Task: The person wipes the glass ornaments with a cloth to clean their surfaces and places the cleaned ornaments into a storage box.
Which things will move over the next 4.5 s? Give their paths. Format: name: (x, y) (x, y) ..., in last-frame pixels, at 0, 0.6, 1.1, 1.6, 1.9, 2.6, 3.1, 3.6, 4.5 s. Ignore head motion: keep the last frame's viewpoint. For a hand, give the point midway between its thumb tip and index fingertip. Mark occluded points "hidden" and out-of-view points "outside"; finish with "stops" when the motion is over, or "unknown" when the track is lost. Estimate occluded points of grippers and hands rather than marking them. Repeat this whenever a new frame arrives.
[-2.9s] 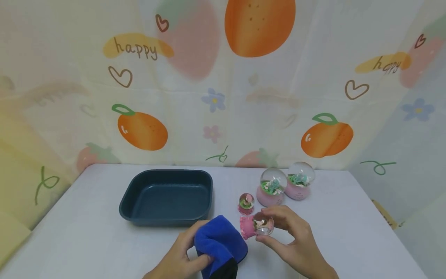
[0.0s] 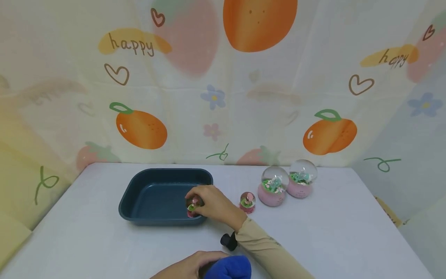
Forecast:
small snow globe with pink base: (247, 202) (247, 202) (247, 202) (248, 201) (248, 202) (248, 204) (246, 207) (245, 200) (223, 231)
blue and black cloth: (229, 269) (228, 268) (228, 268) (228, 267) (228, 268) (227, 263) (218, 251) (205, 233) (205, 237)
left hand: (226, 273) (228, 271) (229, 270) (230, 270) (230, 269) (227, 261) (215, 241) (194, 222) (199, 225)
right hand: (185, 204) (195, 201) (221, 199) (237, 202) (240, 201) (242, 205) (239, 205) (237, 201) (219, 230)

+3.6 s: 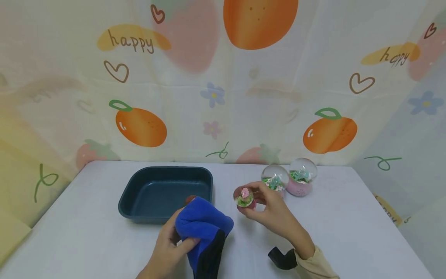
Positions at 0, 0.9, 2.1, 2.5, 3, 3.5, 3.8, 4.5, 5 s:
small snow globe with pink base: (245, 198) (223, 228) (222, 218) (218, 224) (223, 224) (222, 225) (224, 222) (220, 226) (219, 225)
blue and black cloth: (204, 231) (205, 234) (198, 228) (204, 235) (200, 236) (206, 240) stops
left hand: (193, 220) (199, 223) (194, 219) (200, 221) (194, 222) (204, 228) (199, 226) (205, 228) (204, 227)
right hand: (237, 199) (219, 228) (222, 218) (218, 222) (220, 225) (220, 223) (221, 221) (220, 229) (220, 229)

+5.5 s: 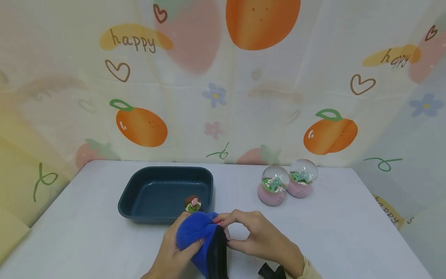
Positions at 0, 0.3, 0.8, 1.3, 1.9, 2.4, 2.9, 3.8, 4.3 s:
left hand: (199, 226) (201, 226) (207, 235) (206, 232) (202, 230) (199, 235) (205, 232) (205, 233) (202, 231)
right hand: (219, 234) (222, 231) (220, 230) (221, 231) (223, 223) (223, 224) (220, 224) (220, 229) (221, 228)

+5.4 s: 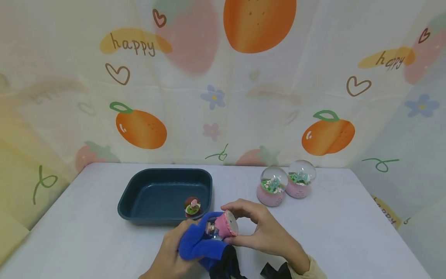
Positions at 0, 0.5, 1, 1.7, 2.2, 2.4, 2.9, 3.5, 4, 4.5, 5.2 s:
small snow globe with pink base: (222, 226) (224, 221) (228, 220) (228, 216) (227, 223) (227, 222) (226, 238) (224, 236) (222, 236) (221, 237) (226, 227)
right hand: (220, 223) (220, 218) (222, 219) (222, 216) (225, 221) (225, 220) (221, 234) (219, 231) (217, 232) (219, 231) (224, 223)

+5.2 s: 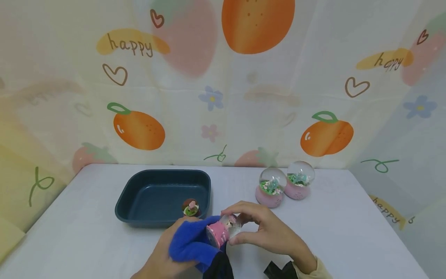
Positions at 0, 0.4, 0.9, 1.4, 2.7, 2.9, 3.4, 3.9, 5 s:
blue and black cloth: (199, 246) (197, 243) (203, 245) (198, 242) (200, 249) (199, 246) (207, 250) (204, 251) (204, 253)
left hand: (198, 235) (196, 230) (205, 234) (198, 232) (202, 235) (201, 233) (209, 241) (207, 243) (207, 244)
right hand: (222, 225) (221, 224) (215, 233) stops

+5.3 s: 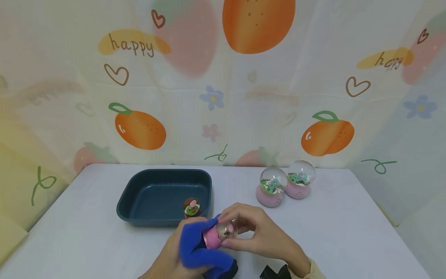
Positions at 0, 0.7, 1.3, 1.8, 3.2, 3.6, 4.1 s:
small snow globe with pink base: (220, 234) (218, 233) (223, 235) (218, 236) (222, 238) (230, 223) (230, 205)
blue and black cloth: (203, 250) (203, 251) (198, 248) (202, 247) (198, 249) (210, 253) (221, 259)
left hand: (206, 238) (205, 238) (200, 233) (205, 236) (201, 238) (212, 245) (223, 259)
right hand: (218, 232) (217, 229) (217, 237) (221, 238) (225, 231) (230, 218) (225, 203)

